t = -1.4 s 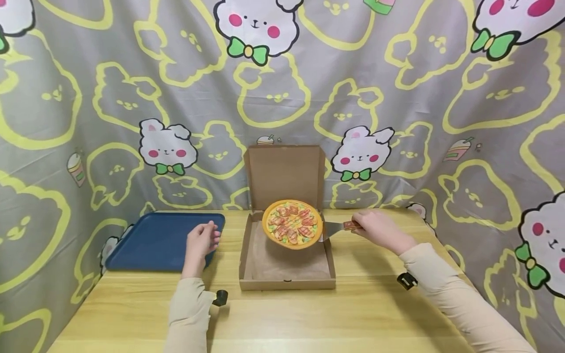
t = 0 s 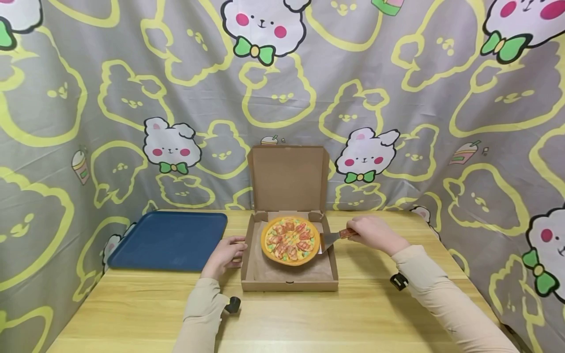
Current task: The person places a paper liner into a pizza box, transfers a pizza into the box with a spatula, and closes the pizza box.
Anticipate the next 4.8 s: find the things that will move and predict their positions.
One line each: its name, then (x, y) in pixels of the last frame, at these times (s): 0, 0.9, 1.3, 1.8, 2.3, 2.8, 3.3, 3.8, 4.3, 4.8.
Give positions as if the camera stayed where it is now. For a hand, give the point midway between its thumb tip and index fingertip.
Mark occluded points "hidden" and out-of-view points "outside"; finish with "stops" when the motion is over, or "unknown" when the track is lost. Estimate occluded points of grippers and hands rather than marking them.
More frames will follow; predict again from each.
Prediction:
metal spatula with wooden handle: (328, 239) (324, 243) (322, 240) (319, 237) (319, 237) (329, 240) (344, 240) (350, 240) (357, 243) (355, 248)
right hand: (353, 238) (347, 240) (347, 234) (344, 228) (347, 222) (363, 223) (380, 221) (392, 227) (403, 240) (400, 256)

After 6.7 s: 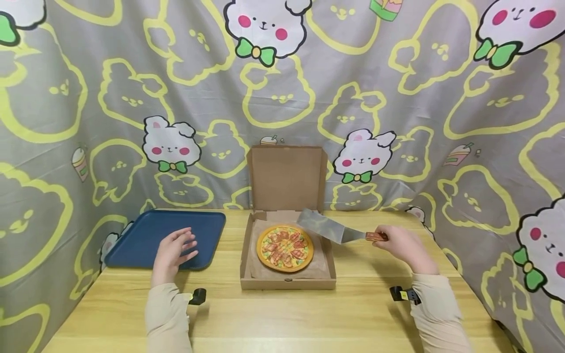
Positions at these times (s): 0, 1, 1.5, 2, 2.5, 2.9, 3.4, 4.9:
metal spatula with wooden handle: (337, 231) (278, 227) (247, 226) (227, 225) (211, 227) (202, 235) (196, 241) (181, 241)
left hand: (188, 231) (148, 254) (141, 261) (140, 266) stops
right hand: (376, 244) (317, 234) (289, 233) (270, 232) (252, 231) (239, 236) (226, 241) (203, 247)

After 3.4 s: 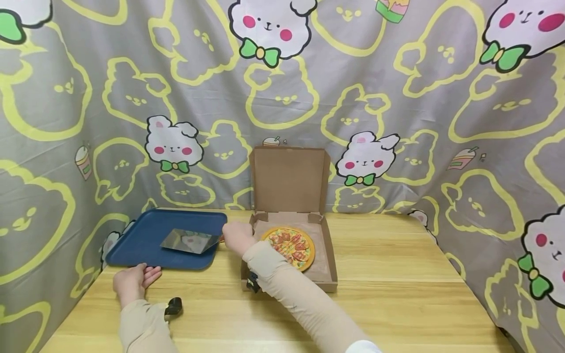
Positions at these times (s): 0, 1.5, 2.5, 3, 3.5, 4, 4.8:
metal spatula with wooden handle: (198, 242) (183, 241) stops
left hand: (143, 265) (142, 266) (150, 237) (179, 218) (211, 201) (236, 176) (250, 164)
right hand: (227, 241) (204, 248) (244, 221) (280, 210) (309, 204) (328, 177) (327, 171)

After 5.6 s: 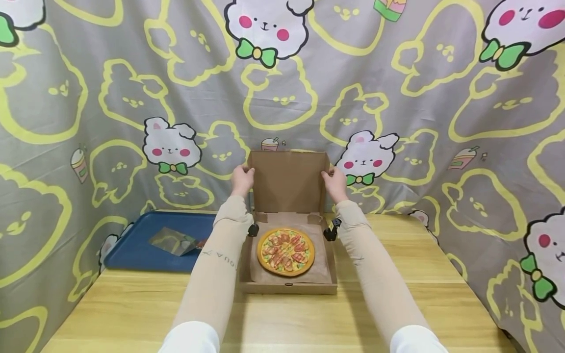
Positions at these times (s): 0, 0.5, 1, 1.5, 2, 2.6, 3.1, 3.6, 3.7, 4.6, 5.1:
cardboard pizza box: (288, 224) (289, 218) (291, 218) (291, 224) (291, 236) (292, 241) stops
left hand: (251, 169) (249, 165) (249, 175) (249, 195) (248, 214) (251, 245) (252, 254) (253, 260) (252, 264) (248, 270) (249, 268)
right hand: (326, 173) (331, 166) (331, 175) (330, 192) (334, 216) (340, 234) (336, 241) (336, 246) (336, 247) (336, 269) (338, 265)

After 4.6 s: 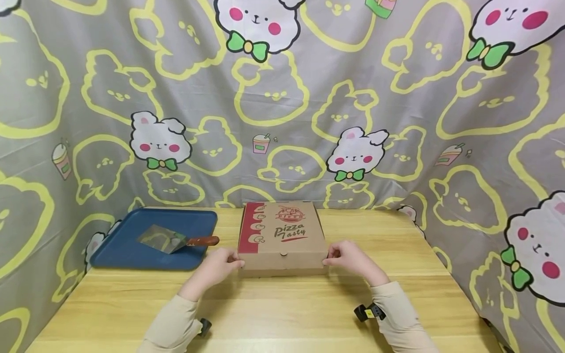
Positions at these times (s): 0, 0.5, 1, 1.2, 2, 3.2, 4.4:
left hand: (240, 267) (241, 265) (241, 265) (241, 265) (241, 261) (238, 251) (239, 257)
right hand: (328, 265) (329, 261) (328, 261) (328, 260) (327, 259) (326, 246) (325, 252)

